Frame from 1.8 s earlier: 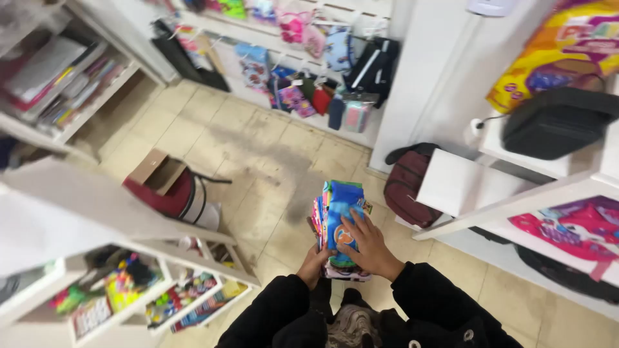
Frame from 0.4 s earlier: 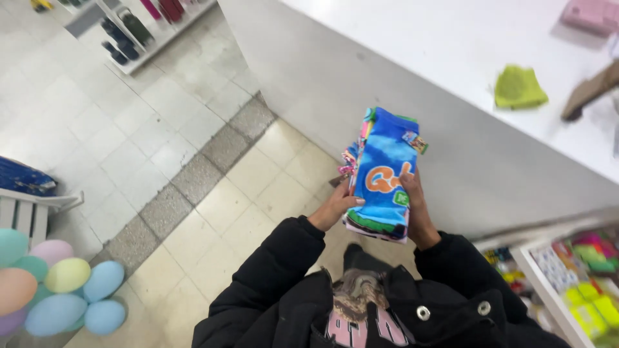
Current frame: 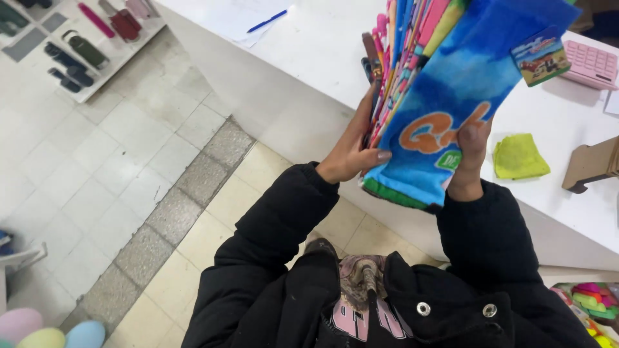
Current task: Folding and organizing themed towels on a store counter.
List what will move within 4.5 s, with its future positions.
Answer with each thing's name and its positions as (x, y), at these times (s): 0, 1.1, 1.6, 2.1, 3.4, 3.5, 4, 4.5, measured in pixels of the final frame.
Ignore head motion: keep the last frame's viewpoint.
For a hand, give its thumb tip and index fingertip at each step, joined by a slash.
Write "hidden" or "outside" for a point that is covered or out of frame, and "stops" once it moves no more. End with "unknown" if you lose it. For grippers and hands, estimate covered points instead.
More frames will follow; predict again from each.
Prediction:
blue farm-print towel with a horse: (459, 104) (512, 51) (428, 94) (375, 110) (348, 61) (346, 72) (322, 82) (341, 39)
stack of folded towels with pink Peppa Pig towel: (411, 68) (519, 78) stops
left hand: (386, 156)/(384, 85) (453, 97)/(461, 51) (381, 72)/(418, 100) (360, 109)/(370, 95) (330, 28)/(304, 9) (325, 45)/(299, 16) (312, 69)/(314, 24) (243, 2)/outside
right hand: (465, 128)/(466, 82) (464, 139)/(495, 99) (398, 139)/(401, 126) (392, 121)/(400, 105) (364, 11)/(346, 16) (352, 61)/(352, 59) (315, 77)/(324, 69) (466, 44)/(461, 66)

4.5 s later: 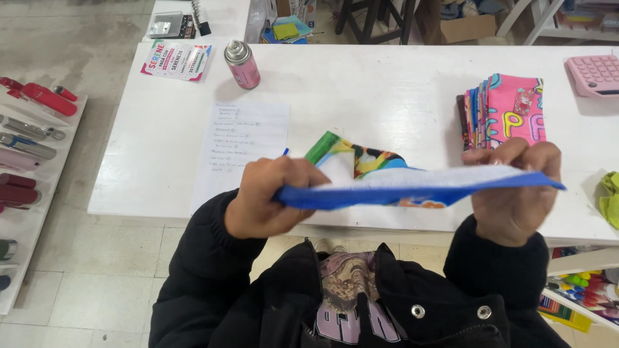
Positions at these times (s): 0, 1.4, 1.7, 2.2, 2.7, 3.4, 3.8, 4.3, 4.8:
blue farm-print towel with a horse: (401, 184) (347, 146) (362, 139) (361, 148) (361, 149) (374, 138) stops
left hand: (322, 204)/(300, 193) (312, 95)/(326, 72) (304, 69)/(316, 35) (346, 248)/(368, 200) (353, 225)/(361, 201) (373, 228)/(374, 193) (376, 213)/(377, 175) (375, 199)/(372, 164) (376, 201)/(370, 164)
right hand: (532, 166)/(525, 178) (398, 130)/(406, 125) (428, 95)/(442, 90) (401, 175)/(405, 177) (361, 186)/(366, 156) (412, 187)/(425, 151) (363, 155)/(373, 129) (362, 141)/(372, 112) (363, 166)/(368, 142)

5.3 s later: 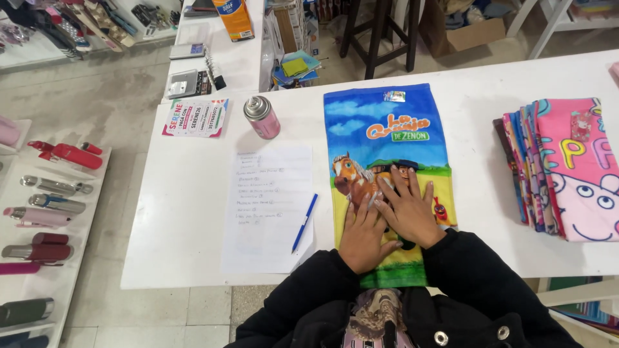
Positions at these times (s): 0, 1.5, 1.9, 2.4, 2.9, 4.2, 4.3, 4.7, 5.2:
left hand: (400, 246)/(385, 207) (404, 236)/(383, 205) (402, 240)/(384, 207) (400, 243)/(385, 209) (398, 240)/(384, 208) (388, 233)/(390, 230) (386, 229)/(390, 217) (393, 235)/(385, 202) (407, 253)/(387, 208)
right hand: (377, 204)/(381, 178) (389, 196)/(390, 188) (389, 199)/(391, 191) (392, 199)/(391, 196) (396, 204)/(394, 203) (393, 208)/(395, 207) (393, 213)/(399, 214) (389, 213)/(401, 209) (376, 224)/(376, 186)

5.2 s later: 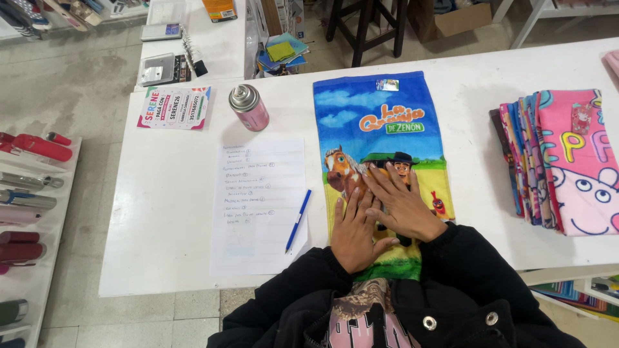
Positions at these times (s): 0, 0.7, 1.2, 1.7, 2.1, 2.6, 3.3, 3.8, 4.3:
blue farm-print towel with a horse: (379, 168) (379, 168) (379, 168) (379, 168) (366, 198) (391, 251) (384, 248) (358, 187) (363, 202)
left hand: (398, 242)/(377, 197) (385, 246)/(373, 204) (371, 277)/(362, 218) (388, 272)/(397, 248) (397, 260)/(390, 234) (353, 286)/(366, 289) (249, 268)/(244, 260) (269, 167)/(262, 153) (261, 206)/(260, 200)
right hand: (367, 213)/(366, 174) (371, 222)/(376, 181) (381, 245)/(388, 206) (395, 230)/(414, 209) (395, 260)/(397, 253) (410, 234)/(407, 222) (524, 177)/(532, 169) (463, 135)/(451, 128) (470, 179)/(459, 177)

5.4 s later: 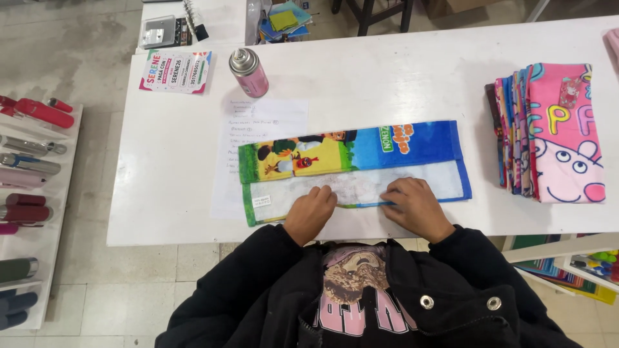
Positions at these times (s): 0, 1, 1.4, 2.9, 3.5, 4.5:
blue farm-print towel with a horse: (353, 169) (357, 162) (358, 159) (353, 165) (401, 147) (403, 157)
left hand: (326, 211)/(330, 200) (252, 185)/(257, 177) (251, 165)/(246, 167) (259, 169)/(227, 147) (376, 159)/(375, 107) (353, 183)/(365, 146)
right hand: (384, 210)/(384, 198) (459, 179)/(454, 169) (461, 152)/(475, 134) (409, 173)/(420, 149) (367, 169)/(394, 132) (444, 161)/(457, 157)

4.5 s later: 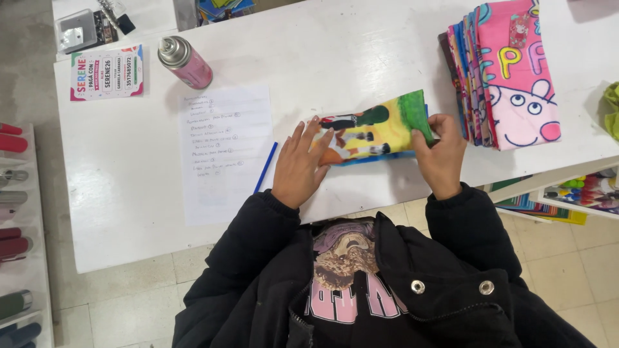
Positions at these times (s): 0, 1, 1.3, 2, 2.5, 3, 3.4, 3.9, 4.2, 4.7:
blue farm-print towel with a horse: (372, 132) (357, 143) (341, 145) (338, 137) (338, 137) (342, 135) (341, 138) (341, 134) (341, 136) (336, 145)
left hand: (326, 169)/(330, 129) (369, 196)/(363, 146) (322, 153)/(328, 145) (328, 109)/(297, 75) (343, 190)/(319, 167) (331, 178)/(323, 180) (345, 194)/(329, 165) (347, 188)/(331, 156) (340, 181)/(327, 157) (341, 195)/(336, 168)
right hand: (414, 131)/(426, 125) (390, 151)/(390, 146) (375, 159)/(377, 114) (365, 144)/(388, 108) (343, 168)/(346, 134) (363, 165)/(372, 160) (366, 161)/(368, 145) (363, 167)/(370, 135) (367, 167)/(369, 134) (364, 175)/(353, 158)

